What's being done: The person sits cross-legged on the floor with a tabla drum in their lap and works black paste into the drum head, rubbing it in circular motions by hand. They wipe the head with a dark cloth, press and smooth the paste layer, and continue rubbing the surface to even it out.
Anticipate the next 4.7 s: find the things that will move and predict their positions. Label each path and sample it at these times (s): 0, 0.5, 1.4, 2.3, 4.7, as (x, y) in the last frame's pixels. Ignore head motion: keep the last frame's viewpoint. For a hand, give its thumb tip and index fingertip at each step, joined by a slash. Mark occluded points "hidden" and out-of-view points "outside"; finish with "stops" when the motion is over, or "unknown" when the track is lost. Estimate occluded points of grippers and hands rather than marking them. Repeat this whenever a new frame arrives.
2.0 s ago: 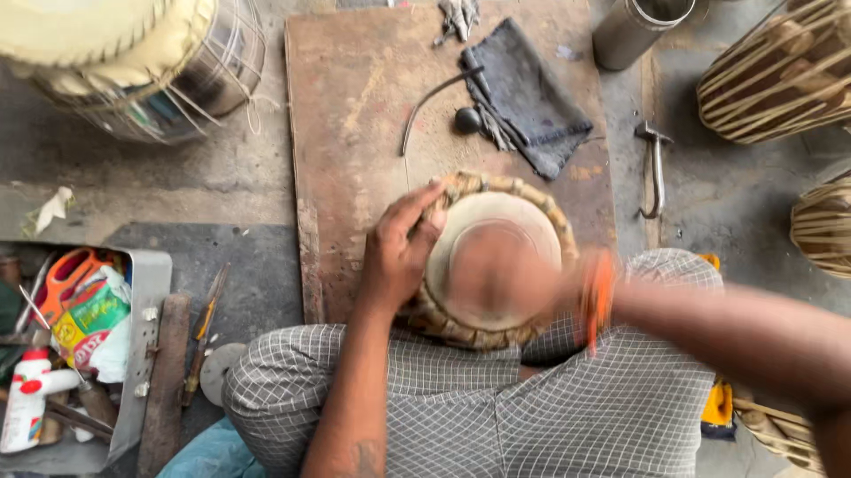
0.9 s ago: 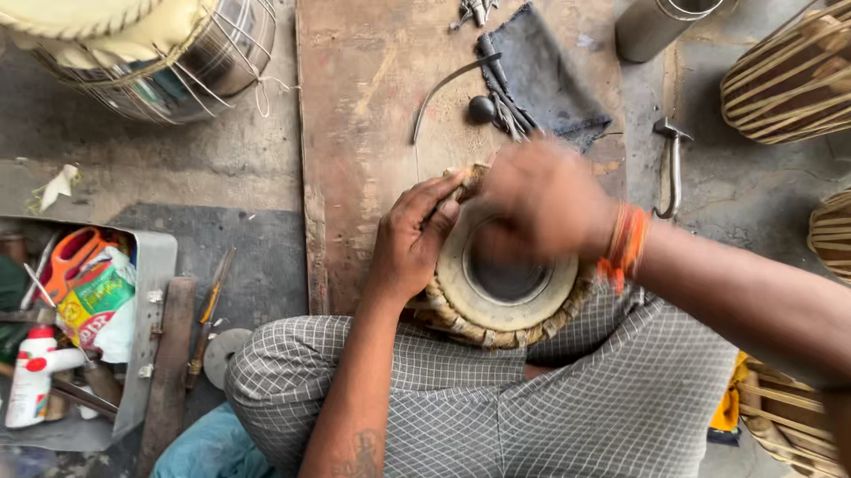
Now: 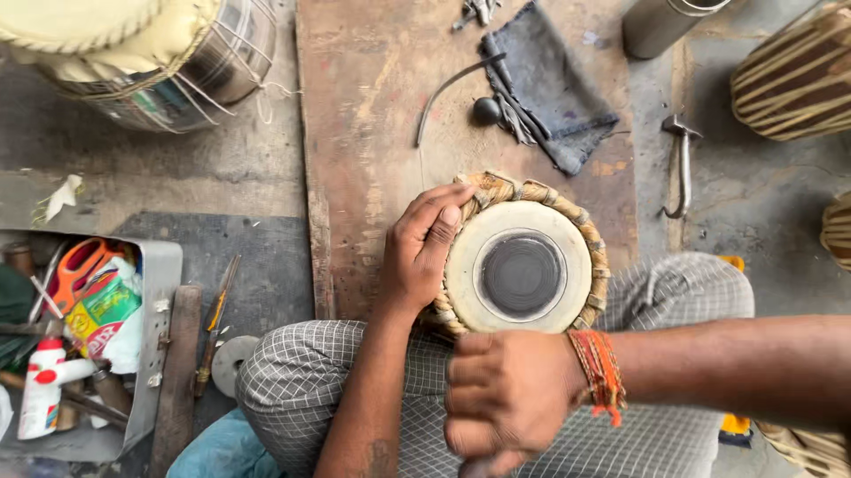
left hand: (453, 209)/(466, 190) (451, 211)/(467, 193) (434, 201)/(450, 200) (490, 191)/(500, 179) outside
right hand: (497, 424)/(475, 399) (490, 395)/(472, 367) (477, 367)/(469, 334) (506, 334)/(508, 298) (496, 237)/(514, 206)

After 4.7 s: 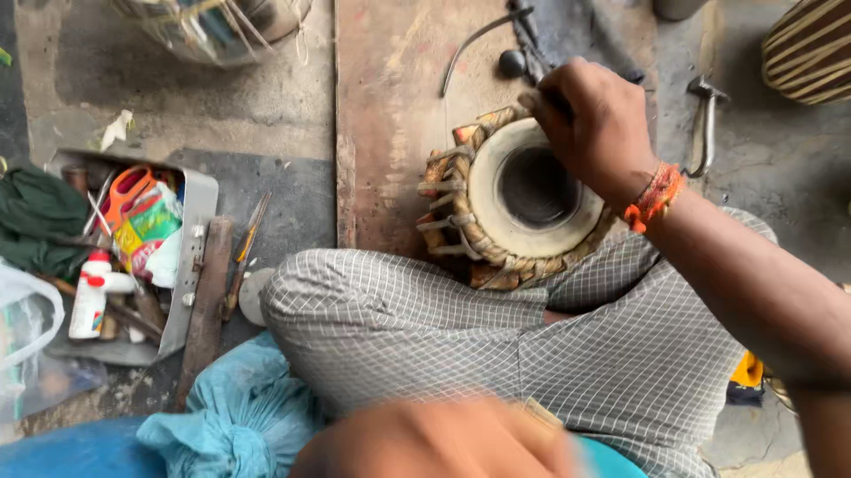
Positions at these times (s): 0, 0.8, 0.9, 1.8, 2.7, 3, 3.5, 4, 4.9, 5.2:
small tabla drum with black centre: (524, 197) (544, 206) (539, 215) (528, 190) (534, 205) (535, 203) (529, 203) (533, 202) (539, 200) (542, 201)
dark rubbing stone: (556, 104) hidden hidden hidden hidden hidden (538, 198) hidden hidden hidden
left hand: outside (515, 116)/(529, 116) (517, 119)/(532, 120) (461, 108)/(453, 123) (512, 148)/(524, 116) (513, 145)/(522, 116) (514, 145)/(521, 114) (512, 144)/(520, 115) (494, 131)/(513, 123) (482, 122)/(510, 125)
right hand: (518, 172)/(537, 142) (491, 257)/(505, 227) (492, 224)/(513, 196) (506, 167)/(514, 146) (553, 230)/(545, 194) (547, 236)/(534, 198) (543, 193)/(551, 186) (548, 251)/(560, 237) (488, 272)/(505, 244) (471, 269)/(493, 237)

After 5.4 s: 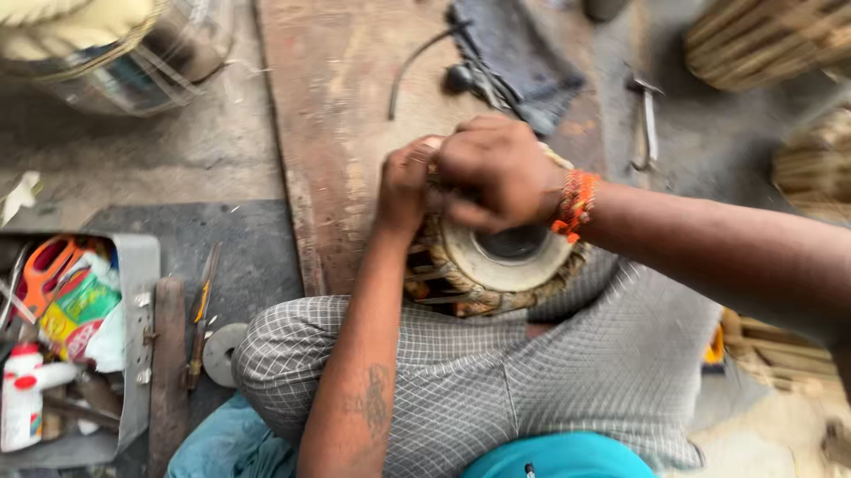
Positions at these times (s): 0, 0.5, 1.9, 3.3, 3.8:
small tabla drum with black centre: (503, 231) (505, 214) (500, 222) (491, 216) (493, 219)
left hand: (432, 142)/(460, 146) (425, 134)/(454, 148) (454, 127)/(473, 125) (457, 141)/(470, 124) (450, 151)/(461, 137)
right hand: (440, 255)/(449, 225) (444, 298)/(452, 279) (444, 212)/(460, 194) (486, 228)/(508, 211) (483, 220)/(498, 202)

